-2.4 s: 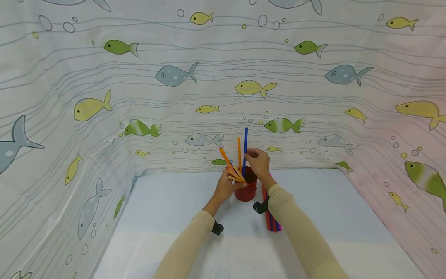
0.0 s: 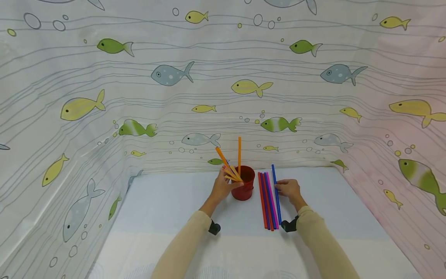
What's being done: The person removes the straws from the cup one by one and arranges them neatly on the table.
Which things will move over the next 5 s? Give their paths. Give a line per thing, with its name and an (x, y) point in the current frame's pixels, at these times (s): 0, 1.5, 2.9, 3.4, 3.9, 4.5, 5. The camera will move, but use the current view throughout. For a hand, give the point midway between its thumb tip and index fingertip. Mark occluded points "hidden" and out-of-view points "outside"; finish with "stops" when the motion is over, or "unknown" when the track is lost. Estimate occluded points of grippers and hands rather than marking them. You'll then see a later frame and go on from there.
orange straw: (240, 160) (240, 160) (240, 160) (239, 160) (239, 160) (243, 153) (258, 142)
right hand: (273, 185) (271, 188) (240, 158) (236, 159) (235, 160) (239, 151) (256, 138)

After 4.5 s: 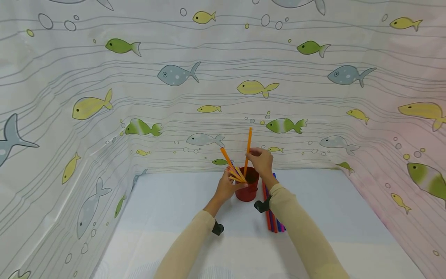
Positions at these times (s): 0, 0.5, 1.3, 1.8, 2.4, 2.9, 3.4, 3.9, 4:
orange straw: (248, 153) (264, 144) (286, 151) (289, 179) (288, 198) (285, 199) (283, 200) (278, 189) (278, 189)
right hand: (244, 152) (262, 139) (287, 144) (287, 169) (283, 188) (281, 191) (280, 191) (275, 177) (272, 173)

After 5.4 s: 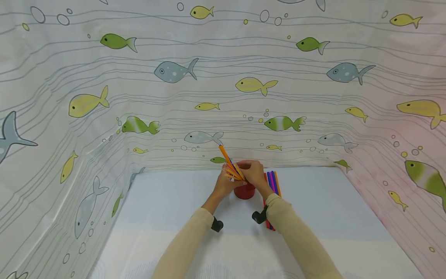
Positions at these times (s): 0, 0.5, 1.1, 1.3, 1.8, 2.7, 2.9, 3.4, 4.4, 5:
blue straw: hidden (230, 162) (231, 162) (232, 162) (236, 160) (264, 136) (275, 140) (283, 163) (284, 194) (284, 197)
right hand: (233, 167) (231, 167) (230, 167) (231, 168) (233, 165) (261, 135) (272, 138) (281, 157) (280, 187) (279, 191)

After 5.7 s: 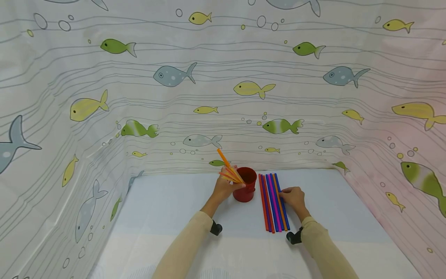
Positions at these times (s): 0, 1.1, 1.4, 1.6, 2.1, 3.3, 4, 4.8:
orange straw: (229, 165) (229, 165) (229, 165) (229, 165) (230, 166) (239, 160) (266, 139) (285, 178)
right hand: (278, 195) (249, 167) (237, 169) (233, 172) (230, 173) (234, 164) (260, 140) (280, 172)

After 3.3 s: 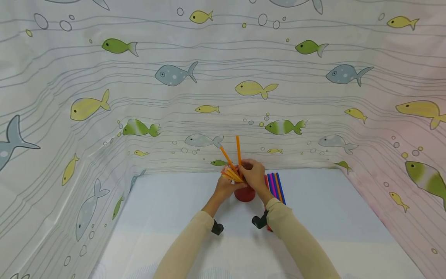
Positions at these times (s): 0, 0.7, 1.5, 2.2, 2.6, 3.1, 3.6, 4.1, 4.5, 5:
orange straw: (240, 160) (267, 139) (286, 178) (286, 194) (287, 198) (288, 195) stops
right hand: (235, 164) (262, 139) (282, 171) (283, 189) (282, 193) (284, 191) (272, 175) (250, 167) (238, 167) (233, 171)

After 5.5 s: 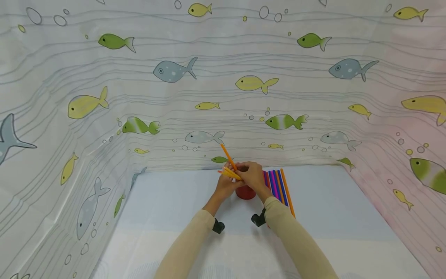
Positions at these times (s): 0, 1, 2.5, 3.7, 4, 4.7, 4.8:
orange straw: (232, 162) (250, 150) (294, 178) (293, 197) stops
right hand: (232, 169) (246, 152) (290, 173) (288, 192) (288, 192) (280, 175) (277, 173)

